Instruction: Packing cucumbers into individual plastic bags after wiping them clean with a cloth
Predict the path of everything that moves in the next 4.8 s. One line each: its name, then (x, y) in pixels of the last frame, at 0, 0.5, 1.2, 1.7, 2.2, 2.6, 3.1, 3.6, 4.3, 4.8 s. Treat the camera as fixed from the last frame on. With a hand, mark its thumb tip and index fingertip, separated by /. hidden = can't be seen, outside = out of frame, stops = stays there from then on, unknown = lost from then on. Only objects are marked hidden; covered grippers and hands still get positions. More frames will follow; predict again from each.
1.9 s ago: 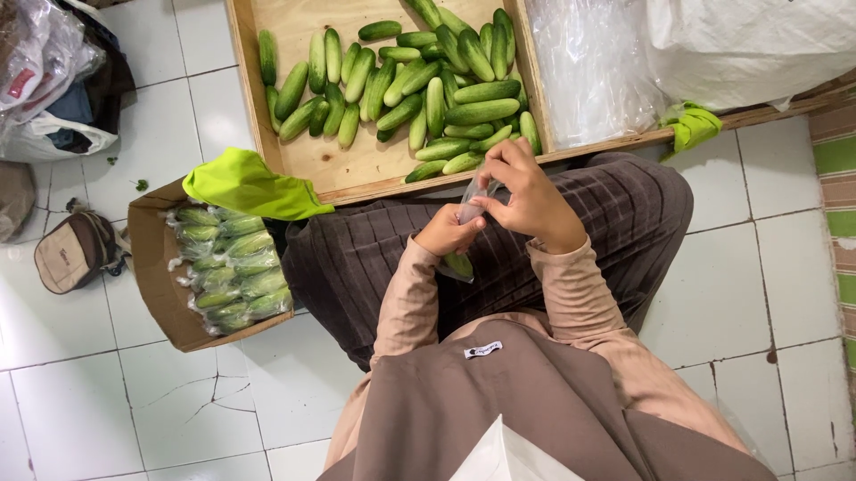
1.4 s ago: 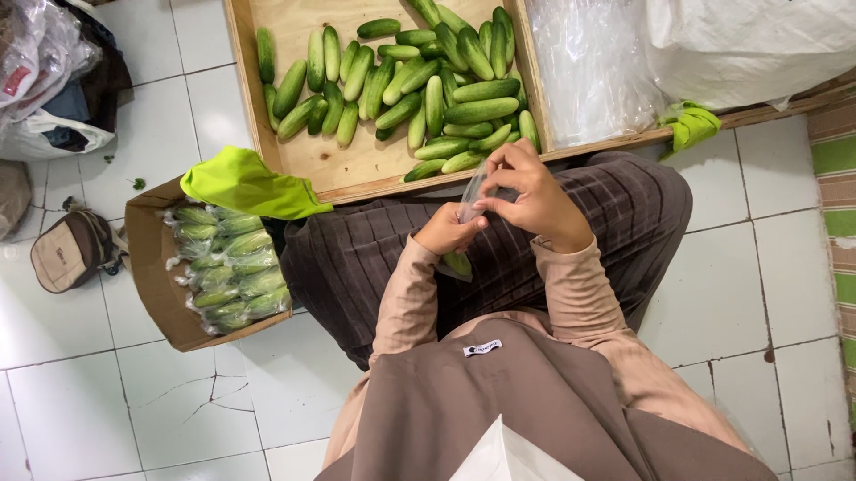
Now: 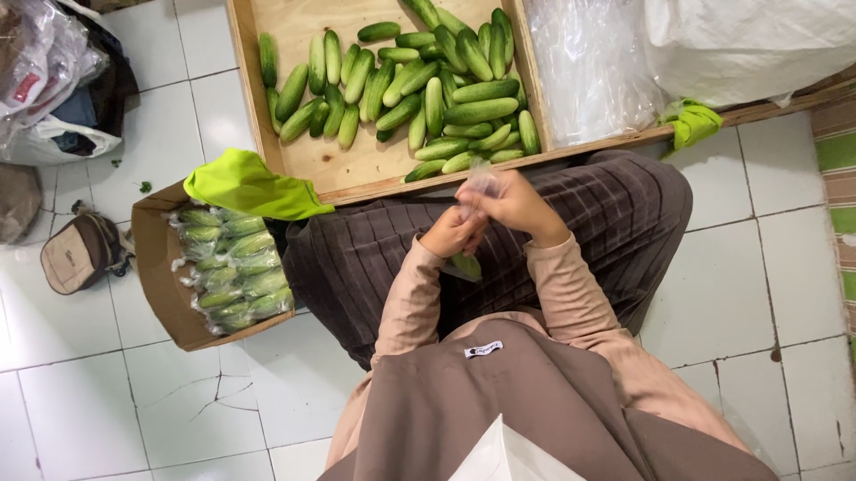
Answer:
cucumber in clear plastic bag: (465, 261) (471, 218) (477, 216) (473, 198) (515, 233) (526, 209) (507, 202) (460, 142) (472, 159) (464, 178)
left hand: (486, 213)/(473, 239) (493, 214)/(483, 237) (474, 219)/(474, 220) (463, 205)/(460, 200) (532, 205)/(529, 201) (506, 149)/(503, 153) (479, 147)/(477, 151) (473, 160)/(465, 159) (455, 177)/(456, 170) (463, 183)/(463, 175)
right hand: (457, 194)/(457, 194) (462, 192)/(460, 197) (494, 216)/(497, 208) (488, 196)/(486, 194) (510, 183)/(500, 185) (495, 175)/(492, 186) (474, 181)/(468, 171) (464, 166)/(463, 170) (469, 177)/(471, 171) (469, 176)/(468, 179)

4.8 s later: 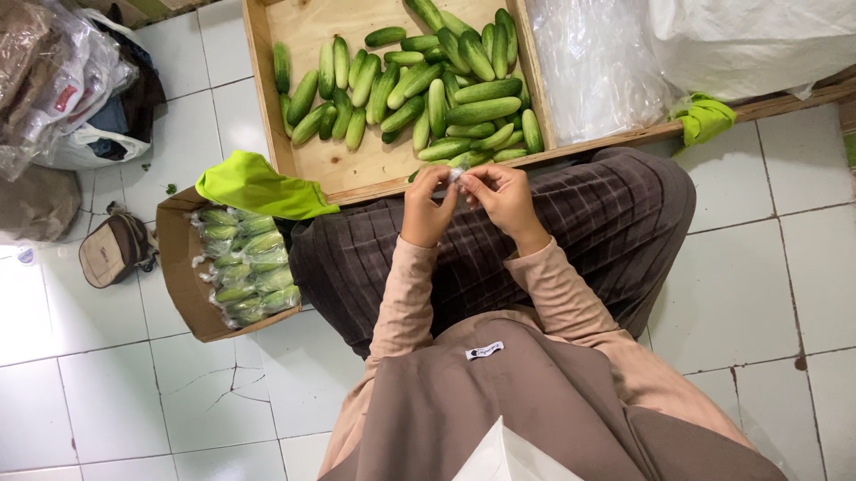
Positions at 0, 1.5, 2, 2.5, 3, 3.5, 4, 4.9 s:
cucumber in clear plastic bag: (457, 178) (455, 192) (459, 215) (462, 226) (447, 221) (338, 237) (251, 271) (267, 235)
left hand: (456, 182)/(455, 175) (456, 188)/(455, 182) (458, 192)/(450, 182) (465, 200)/(464, 186) (443, 184)/(446, 181) (309, 228)/(310, 225) (267, 285)/(262, 284) (304, 260)/(284, 244)
right hand: (462, 176)/(461, 178) (458, 185)/(462, 191) (458, 193)/(454, 186) (468, 187)/(470, 193) (449, 164)/(446, 161) (340, 237)/(330, 221) (263, 284)/(246, 261) (281, 234)/(269, 231)

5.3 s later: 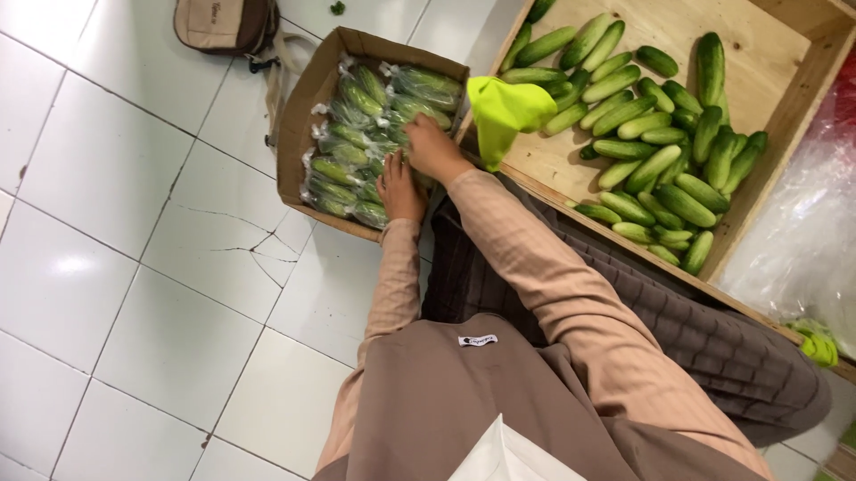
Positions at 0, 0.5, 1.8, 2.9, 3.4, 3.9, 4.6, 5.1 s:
cucumber in clear plastic bag: (399, 136) (417, 161) stops
lime green cloth: (503, 112) (487, 113) (639, 274) (646, 271) (666, 281) (677, 300) (620, 253) (642, 268)
small pale green cucumber: (564, 119) (564, 119) (564, 119) (570, 122) (667, 145) (684, 279) (647, 255) (664, 277)
left hand: (418, 185)/(409, 158) (418, 179)/(417, 163) (627, 194)/(634, 181) (555, 141)/(553, 120) (649, 162)/(657, 134) (670, 297)/(672, 256) (625, 257)/(635, 251) (662, 291)/(665, 265)
right hand: (409, 146)/(405, 135) (504, 125)/(507, 110) (682, 286)/(678, 293) (684, 272)/(684, 276) (706, 285)/(708, 292) (726, 317)/(739, 317) (640, 268)/(664, 254) (697, 264)/(677, 255)

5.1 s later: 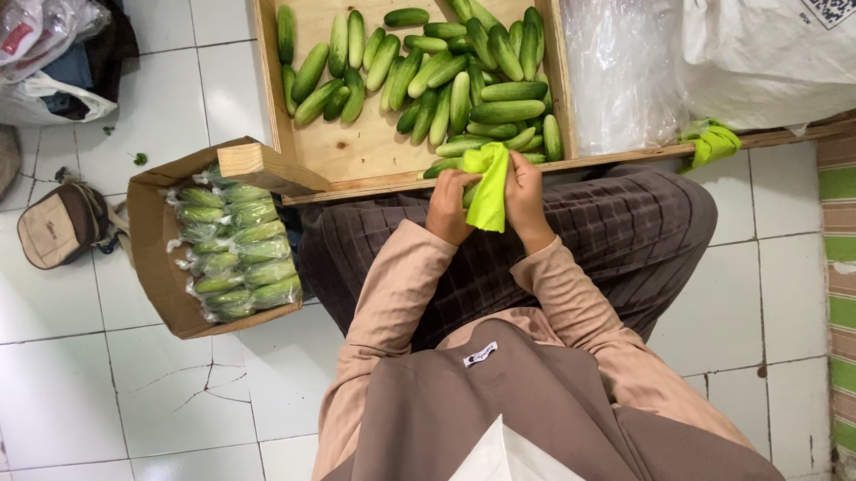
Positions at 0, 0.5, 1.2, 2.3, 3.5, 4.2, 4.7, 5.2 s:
lime green cloth: (487, 184) (472, 175) (478, 169) (466, 181) (464, 178) (465, 173) (481, 180) (474, 193)
small pale green cucumber: (473, 187) (466, 178) (470, 178) (459, 173) (437, 163) (446, 164) (464, 163) (467, 177)
left hand: (494, 196)/(477, 174) (477, 183)/(467, 168) (492, 197)/(483, 182) (440, 167)/(454, 146) (447, 172)/(426, 156) (455, 172)/(438, 167) (464, 174)/(461, 152) (494, 193)/(471, 152)
right hand: (505, 154)/(488, 158) (496, 155)/(484, 157) (509, 156)/(487, 164) (491, 171)/(480, 189) (474, 168)/(465, 165) (470, 184)/(467, 165) (502, 168)/(484, 179) (486, 175)/(476, 175)

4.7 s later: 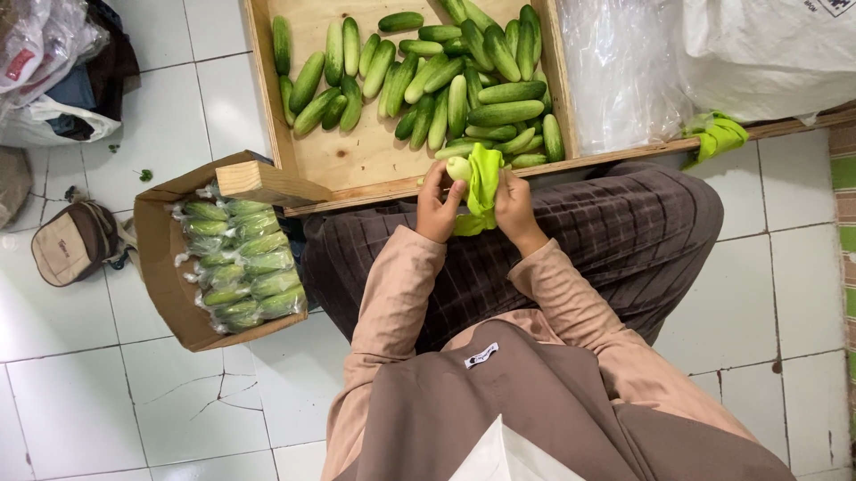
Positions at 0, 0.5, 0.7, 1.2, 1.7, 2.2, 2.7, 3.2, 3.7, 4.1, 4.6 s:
lime green cloth: (479, 184) (471, 199) (477, 185) (475, 186) (474, 186) (472, 181) (468, 195) (462, 203) (447, 188) (467, 188) (451, 187)
small pale green cucumber: (459, 170) (462, 184) (467, 180) (466, 180) (466, 180) (463, 179) (459, 181) (453, 185) (438, 181) (442, 175) (415, 181)
left hand: (461, 179)/(456, 157) (491, 198)/(465, 157) (484, 195)/(478, 171) (490, 192)/(470, 164) (490, 196)/(467, 162) (481, 188)/(468, 165) (468, 183)/(465, 160) (470, 202)/(449, 154) (428, 167)/(430, 156) (442, 176)/(433, 168) (415, 166)/(420, 157)
right hand: (499, 171)/(482, 183) (483, 179)/(473, 180) (499, 169)/(484, 192) (502, 170)/(484, 163) (485, 168)/(475, 164) (496, 155)/(481, 168) (475, 182)/(465, 185) (461, 203)/(453, 193) (470, 187)/(464, 208) (491, 167)/(467, 176) (450, 187)/(457, 166)

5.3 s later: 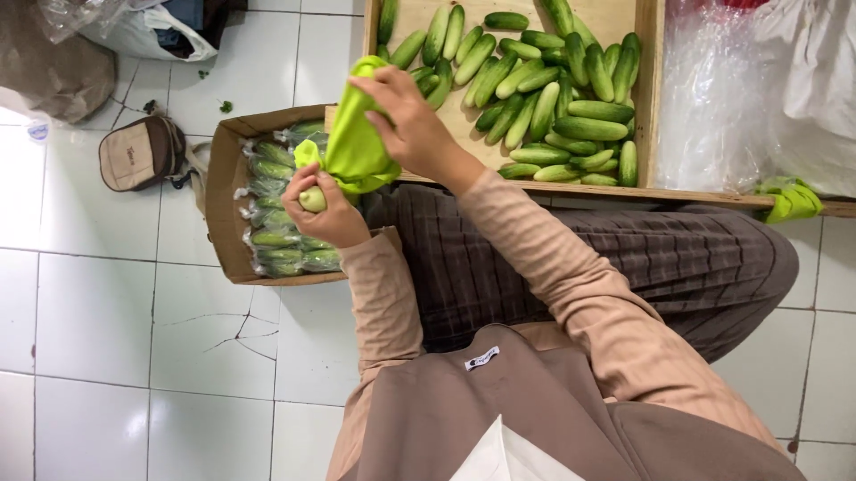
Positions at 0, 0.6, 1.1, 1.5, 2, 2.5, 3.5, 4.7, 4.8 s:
small pale green cucumber: (312, 199) (334, 206) (547, 210) (647, 203) (655, 182) (663, 181) (666, 182) (656, 199) (655, 199)
empty clear plastic bag: hidden hidden hidden hidden hidden hidden (645, 145) (616, 183) (612, 183)
left hand: (317, 173)/(315, 181) (345, 185)/(334, 190) (571, 212)/(563, 198) (626, 164)/(625, 157) (644, 187)/(663, 139) (640, 172)/(659, 137) (642, 156)/(646, 151) (620, 172)/(623, 172) (623, 173)/(621, 176)
right hand: (368, 111)/(350, 80) (411, 168)/(400, 146) (531, 235)/(533, 189) (628, 213)/(644, 194) (640, 184)/(653, 178) (646, 180)/(656, 176) (648, 181)/(657, 180) (618, 199)/(640, 191) (621, 197)/(639, 189)

